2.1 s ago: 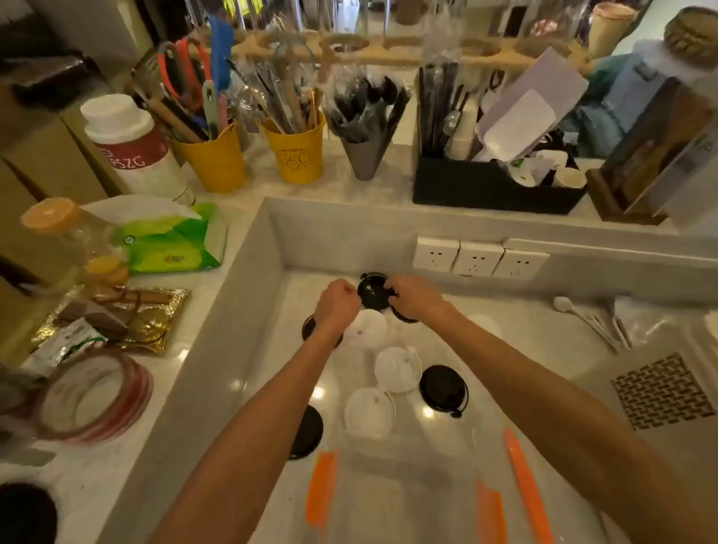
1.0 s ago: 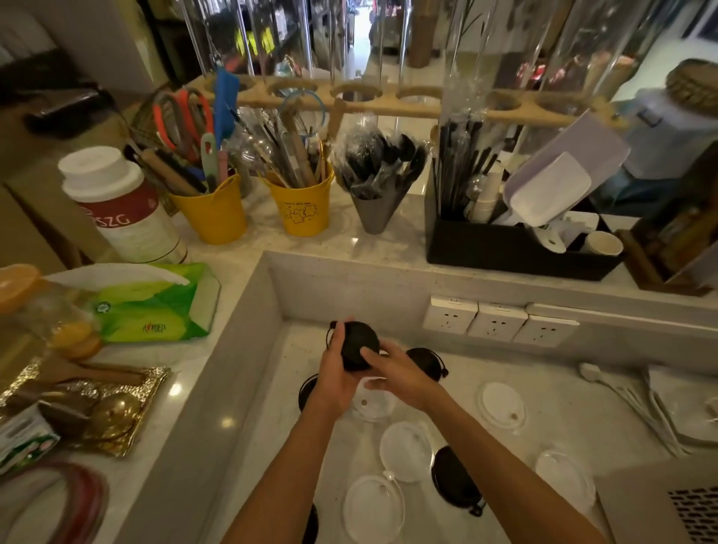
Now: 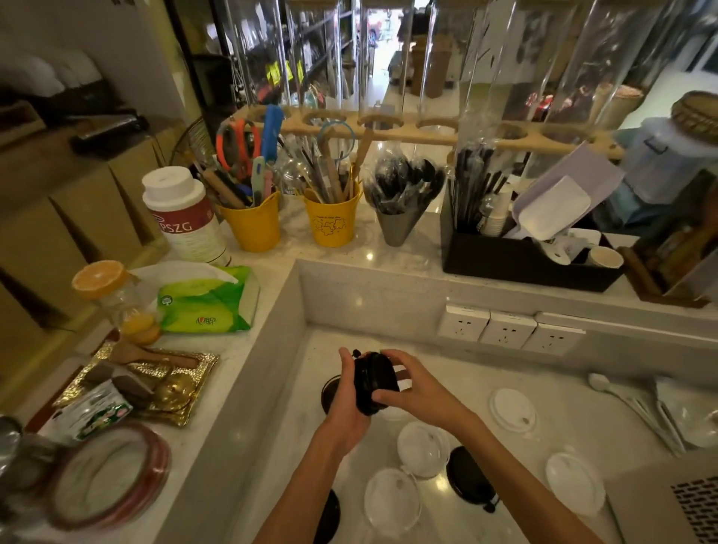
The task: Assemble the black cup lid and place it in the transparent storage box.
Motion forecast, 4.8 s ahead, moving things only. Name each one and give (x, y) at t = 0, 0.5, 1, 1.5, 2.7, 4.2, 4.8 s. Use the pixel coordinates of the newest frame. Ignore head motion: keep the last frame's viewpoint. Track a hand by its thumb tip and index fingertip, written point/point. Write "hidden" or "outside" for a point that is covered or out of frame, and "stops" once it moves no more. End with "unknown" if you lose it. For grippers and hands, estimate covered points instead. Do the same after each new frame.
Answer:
black cup lid: (363, 384) (391, 441) hidden hidden hidden hidden hidden
black cup lid: (379, 381) (408, 447) (413, 491) (419, 482) (325, 413) hidden hidden
black cup lid: (334, 396) (334, 396) (334, 396) (334, 396) hidden (440, 418) (404, 401)
left hand: (345, 348)/(385, 355) (378, 400)/(416, 400) (388, 421)/(438, 446) (410, 402)/(466, 447) (325, 379)/(342, 380) (431, 371)/(479, 403) (435, 417)/(435, 391)
right hand: (373, 394)/(380, 351) (396, 471)/(402, 411) (416, 524)/(392, 459) (447, 497)/(393, 479) (335, 408)/(330, 380) (473, 502)/(455, 417) (470, 425)/(458, 382)

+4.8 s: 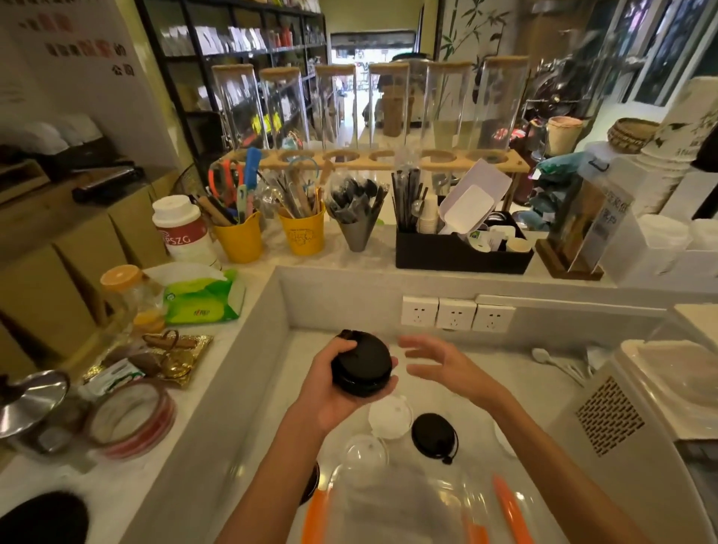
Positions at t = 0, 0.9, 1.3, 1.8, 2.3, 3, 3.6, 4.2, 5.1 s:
black cup lid: (361, 362) (378, 387) (375, 402) (361, 407) (380, 393) hidden hidden hidden hidden
black cup lid: (433, 435) (433, 435) (433, 435) (437, 417) (398, 394) (384, 394) (283, 420) (185, 483) (280, 424)
black cup lid: (310, 482) (310, 482) (310, 482) (310, 482) (310, 482) (310, 482) (310, 482) (286, 488) (324, 435)
left hand: (368, 348)/(377, 341) (387, 353)/(398, 357) (391, 379)/(391, 378) (374, 378)/(375, 381) (390, 362)/(394, 353) (367, 357)/(386, 343) (292, 387)/(299, 370) (201, 439)/(223, 433) (307, 402)/(335, 387)
right hand: (405, 366)/(397, 337) (377, 404)/(381, 357) (421, 385)/(425, 366) (428, 437)/(449, 399) (388, 395)/(401, 383) (389, 356)/(366, 432) (325, 383)/(310, 450) (277, 490)/(282, 457) (312, 426)/(334, 406)

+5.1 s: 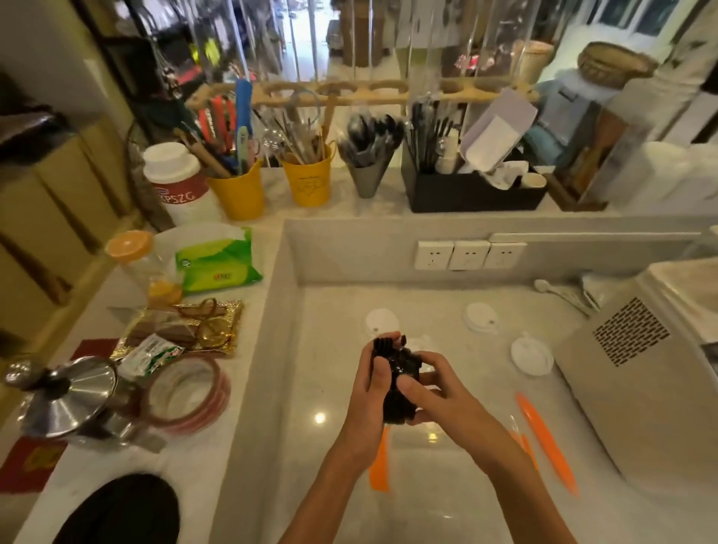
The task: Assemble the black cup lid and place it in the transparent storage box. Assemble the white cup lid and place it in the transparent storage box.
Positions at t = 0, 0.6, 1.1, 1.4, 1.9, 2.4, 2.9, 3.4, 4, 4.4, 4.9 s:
black cup lid: (402, 381) (462, 348) (457, 357) (456, 372) (448, 450) (421, 473) stops
white cup lid: (400, 396) (400, 396) (400, 396) (400, 396) (400, 396) (400, 396) (400, 396) (400, 396) (400, 396) (398, 397) (383, 398)
left hand: (393, 353)/(399, 335) (452, 315)/(453, 305) (449, 353)/(447, 343) (448, 367)/(445, 353) (402, 394)/(406, 385) (394, 423)/(405, 405) (394, 422)/(405, 403) (394, 422)/(404, 402) (372, 384)/(372, 371) (387, 386)/(392, 389) (373, 393)/(379, 388)
right hand: (400, 375)/(404, 354) (462, 355)/(458, 318) (476, 357)/(459, 356) (484, 366)/(467, 357) (456, 456)/(449, 430) (426, 480)/(425, 455) (423, 483)/(422, 443) (424, 487)/(425, 444) (444, 377)/(438, 378) (420, 391)/(417, 391) (394, 393)/(394, 383)

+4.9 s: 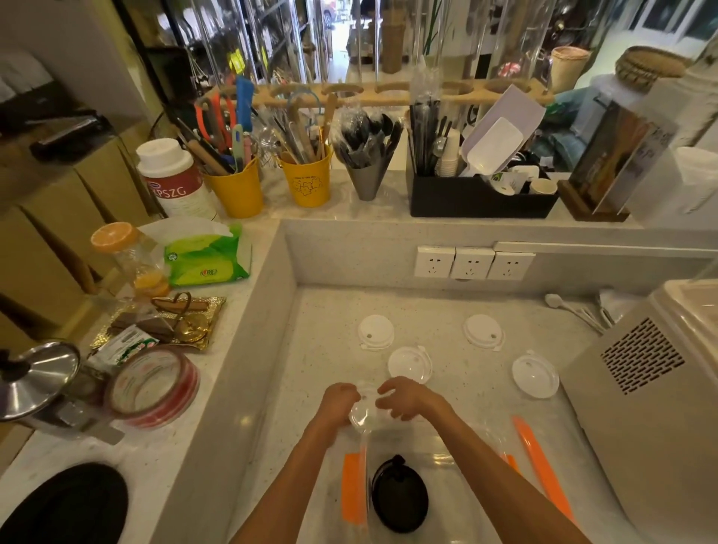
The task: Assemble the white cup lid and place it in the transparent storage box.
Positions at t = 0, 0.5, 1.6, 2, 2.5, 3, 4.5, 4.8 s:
white cup lid: (369, 408) (364, 364) (353, 370) (330, 379) (344, 361) hidden hidden hidden
white cup lid: (409, 365) (409, 365) (409, 365) (402, 364) (370, 346) (343, 365) (319, 370) (339, 364)
white cup lid: (376, 332) (376, 332) (376, 332) (376, 332) (376, 332) (376, 332) (386, 343) (406, 357)
left hand: (356, 402)/(363, 398) (355, 358)/(372, 339) (357, 356)/(361, 339) (324, 354)/(340, 353) (339, 337)/(356, 328) (312, 339)/(348, 335) (292, 348)/(324, 350) (313, 340)/(344, 344)
right hand: (377, 404)/(381, 393) (373, 353)/(366, 352) (361, 365)/(372, 390) (397, 382)/(399, 347) (376, 324)/(376, 314) (347, 373)/(344, 326) (382, 348)/(364, 339) (409, 366)/(400, 345)

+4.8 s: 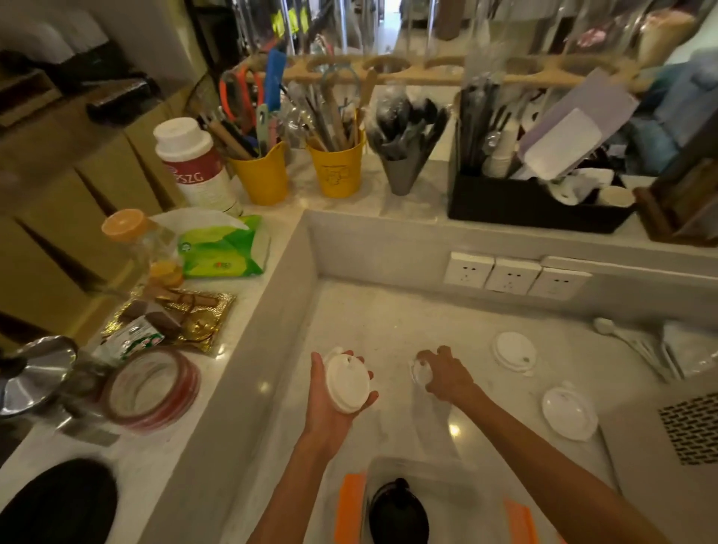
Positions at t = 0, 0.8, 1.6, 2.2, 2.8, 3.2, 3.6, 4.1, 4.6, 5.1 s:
white cup lid: (347, 381) (391, 378) hidden hidden hidden hidden hidden hidden hidden hidden
white cup lid: (424, 371) (404, 374) (404, 375) (401, 377) hidden hidden hidden hidden hidden hidden
white cup lid: (514, 350) (514, 350) (523, 354) (423, 379) (419, 423) (427, 401) (393, 401) (385, 392) hidden hidden
white cup lid: (569, 413) (569, 413) (569, 413) (569, 413) (569, 413) (569, 413) (561, 411) (431, 364) (368, 405) (373, 452)
left hand: (322, 351)/(356, 356) (370, 340)/(412, 342) (410, 345)/(415, 349) (395, 340)/(426, 349) (406, 355)/(450, 393) (428, 363)/(454, 374) (396, 369)/(412, 374) (380, 361)/(397, 349) (360, 390)/(373, 365) (351, 430)/(389, 403)
right hand: (426, 383)/(419, 357) (393, 395)/(399, 343) (495, 345)/(519, 333) (416, 396)/(420, 346) (455, 444)/(407, 416) (480, 421)/(433, 376) (541, 424)/(564, 385) (438, 372)/(438, 336) (377, 406)/(383, 367) (364, 469)/(386, 408)

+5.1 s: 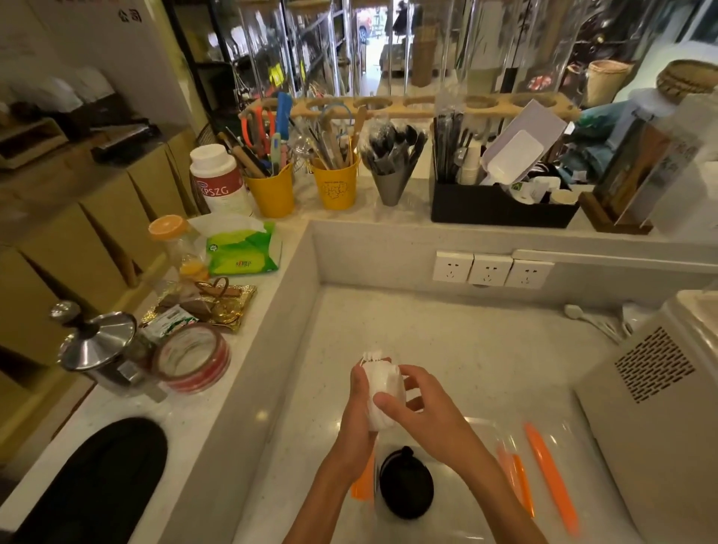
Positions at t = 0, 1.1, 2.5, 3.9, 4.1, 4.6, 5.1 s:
white cup lid: (383, 394) (426, 431) (483, 461) (457, 491) stops
left hand: (366, 365)/(393, 359) (417, 423)/(417, 411) (417, 437)/(422, 432) (412, 480)/(425, 444) (415, 478)/(428, 447) (416, 476)/(423, 450) (414, 465)/(423, 444)
right hand: (377, 394)/(391, 362) (441, 432)/(453, 407) (485, 455)/(484, 429) (470, 468)/(468, 458) (459, 483)/(456, 456) (443, 495)/(455, 459) (442, 488)/(457, 457)

